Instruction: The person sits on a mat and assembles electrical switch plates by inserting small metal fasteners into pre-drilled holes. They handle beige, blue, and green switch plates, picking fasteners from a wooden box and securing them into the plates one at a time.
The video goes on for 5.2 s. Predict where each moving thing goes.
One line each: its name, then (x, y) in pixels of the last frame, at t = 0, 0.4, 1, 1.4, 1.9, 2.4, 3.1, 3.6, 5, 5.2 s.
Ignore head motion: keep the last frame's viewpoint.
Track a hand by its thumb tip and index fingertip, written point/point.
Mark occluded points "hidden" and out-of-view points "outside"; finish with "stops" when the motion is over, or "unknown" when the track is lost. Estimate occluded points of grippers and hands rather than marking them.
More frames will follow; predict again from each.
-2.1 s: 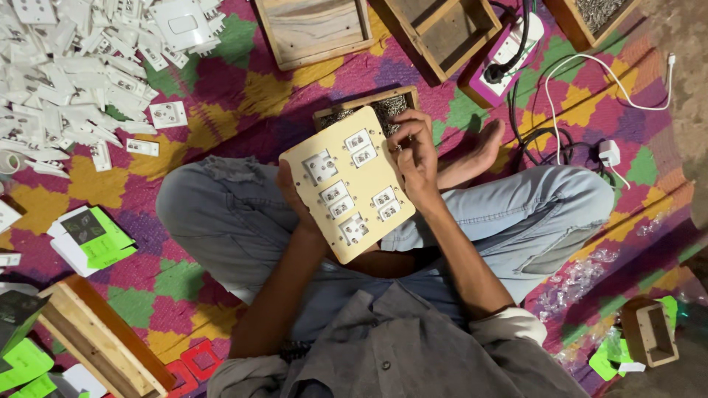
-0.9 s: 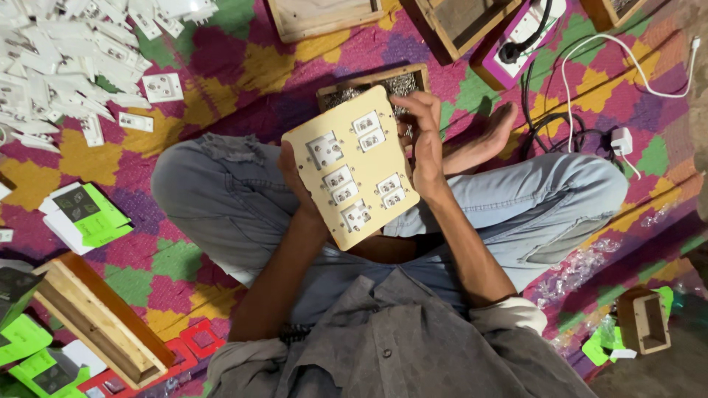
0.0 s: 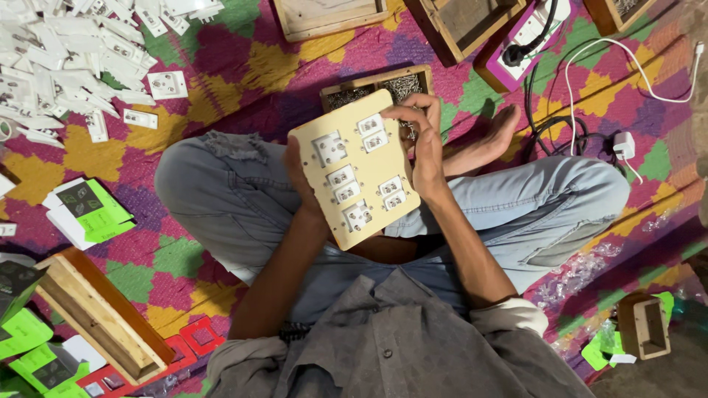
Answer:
blue switch plate with beige back and white switches: (354, 169) (360, 163) (394, 101) (426, 105) (426, 104) (394, 165) outside outside (325, 111) (359, 105)
shallow wooden switch box: (330, 9) (330, 9) (330, 9) (330, 9) (330, 9) (330, 9) (330, 9) outside (275, 150) (319, 147)
left hand: (290, 135)/(353, 119) (288, 129)/(347, 113) (349, 143)/(337, 113) (380, 140)/(379, 125) (370, 133)/(370, 140) (341, 126)/(343, 116) (257, 140)/(249, 127) (267, 136)/(265, 124) (362, 131)/(352, 80) (386, 130)/(376, 80)
right hand: (432, 131)/(389, 117) (420, 129)/(407, 114) (434, 145)/(440, 124) (487, 118)/(477, 100) (507, 111)/(484, 102) (439, 155)/(427, 152) (373, 50)/(373, 39) (337, 48)/(348, 32) (405, 123)/(285, 66) (451, 131)/(340, 73)

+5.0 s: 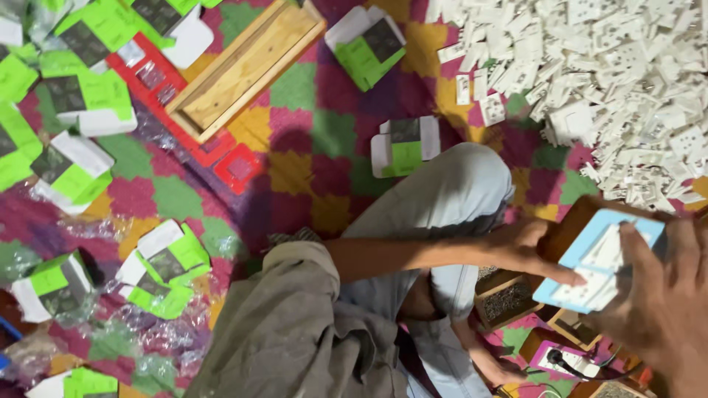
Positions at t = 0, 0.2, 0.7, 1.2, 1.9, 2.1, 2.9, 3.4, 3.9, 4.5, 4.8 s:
blue switch plate with beige back and white switches: (597, 263) (617, 294) (608, 318) outside outside hidden hidden hidden hidden hidden hidden
shallow wooden switch box: (592, 249) (615, 293) (621, 320) outside outside outside hidden hidden hidden hidden hidden
green switch plate with cutouts: hidden hidden outside outside outside outside outside hidden hidden outside (703, 383)
shallow wooden switch box: hidden hidden outside outside outside outside outside hidden hidden outside (706, 381)
left hand: (570, 287)/(580, 253) (564, 299)/(580, 270) (563, 287)/(574, 283) (538, 248)/(537, 253) (522, 259)/(526, 270) (521, 245)/(526, 258) (532, 244)/(527, 249) (544, 266)/(531, 271) (562, 270)/(555, 275) (561, 268)/(555, 268) (579, 320)/(595, 292)
right hand: (576, 314)/(628, 226) (578, 351)/(624, 266) (627, 357)/(597, 330) outside/(705, 161) (689, 116)/(704, 99) (630, 220)/(640, 206) outside (676, 249)/outside (663, 269)/outside outside outside/(637, 385)

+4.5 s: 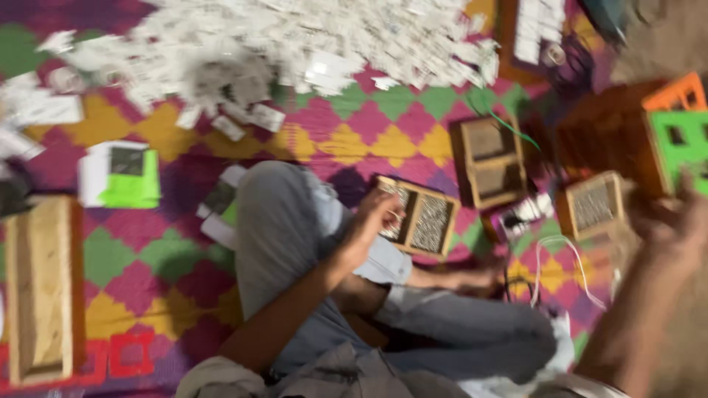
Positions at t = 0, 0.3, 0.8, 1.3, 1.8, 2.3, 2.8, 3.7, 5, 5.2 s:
green switch plate with cutouts: (683, 149) (536, 179) (436, 161) (417, 144) (409, 143) (455, 223) (446, 217) (451, 226) (457, 197) (457, 203)
shallow wooden switch box: (658, 153) (529, 181) (440, 168) (419, 147) (401, 143) stops
white socket module: (265, 117) (265, 117) (265, 117) (265, 117) (265, 117) (265, 117) (265, 117) (269, 125) (424, 225) (428, 224)
left hand: (395, 198)/(398, 199) (431, 222)/(425, 193) (418, 168)/(405, 143) (399, 127)/(387, 113) (397, 118)/(390, 113) (438, 196)/(435, 186) (400, 195)/(427, 206) (418, 233)/(424, 224) (414, 191)/(437, 191) (415, 194)/(438, 193)
right hand: (640, 191)/(668, 176) (521, 232)/(514, 218) (462, 248)/(454, 240) (468, 260)/(467, 253) (464, 258)/(464, 250) (484, 246)/(482, 231) (518, 211)/(511, 203) (270, 141)/(268, 111) (437, 234)/(442, 232) (436, 231)/(440, 233)

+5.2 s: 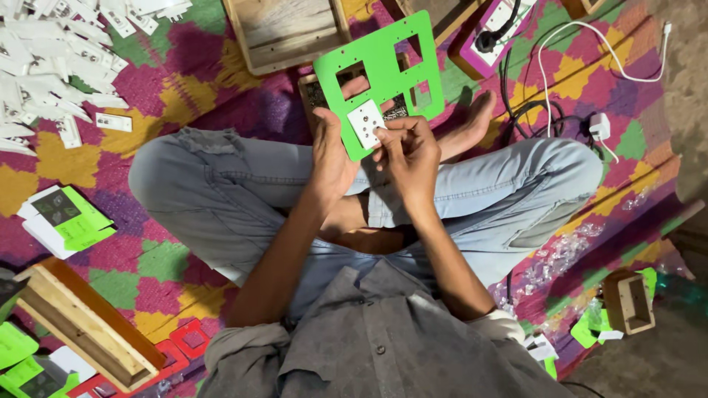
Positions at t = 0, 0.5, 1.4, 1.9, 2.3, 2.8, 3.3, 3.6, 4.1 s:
green switch plate with cutouts: (379, 84) (286, 59) (343, 74) (348, 76) (350, 76) (351, 78) (358, 88) (379, 108) (379, 112)
white socket module: (367, 124) (286, 100) (327, 115) (332, 119) (333, 121) (334, 122) (339, 128) (354, 136) (355, 144)
small metal screw: hidden hidden hidden hidden hidden hidden (440, 83) (401, 108) (361, 128)
left hand: (316, 108)/(361, 77) (287, 97)/(252, 69) (339, 119)/(308, 69) (343, 123)/(317, 79) (347, 128)/(324, 80) (347, 128)/(326, 80) (352, 133)/(335, 87) (362, 143)/(351, 93) (362, 150)/(358, 105)
right hand: (380, 128)/(388, 125) (406, 110)/(409, 106) (396, 120)/(391, 109) (398, 125)/(391, 117) (382, 131)/(388, 113) (403, 114)/(396, 98) (445, 80)/(448, 76) (410, 111)/(412, 103) (369, 135)/(370, 125)

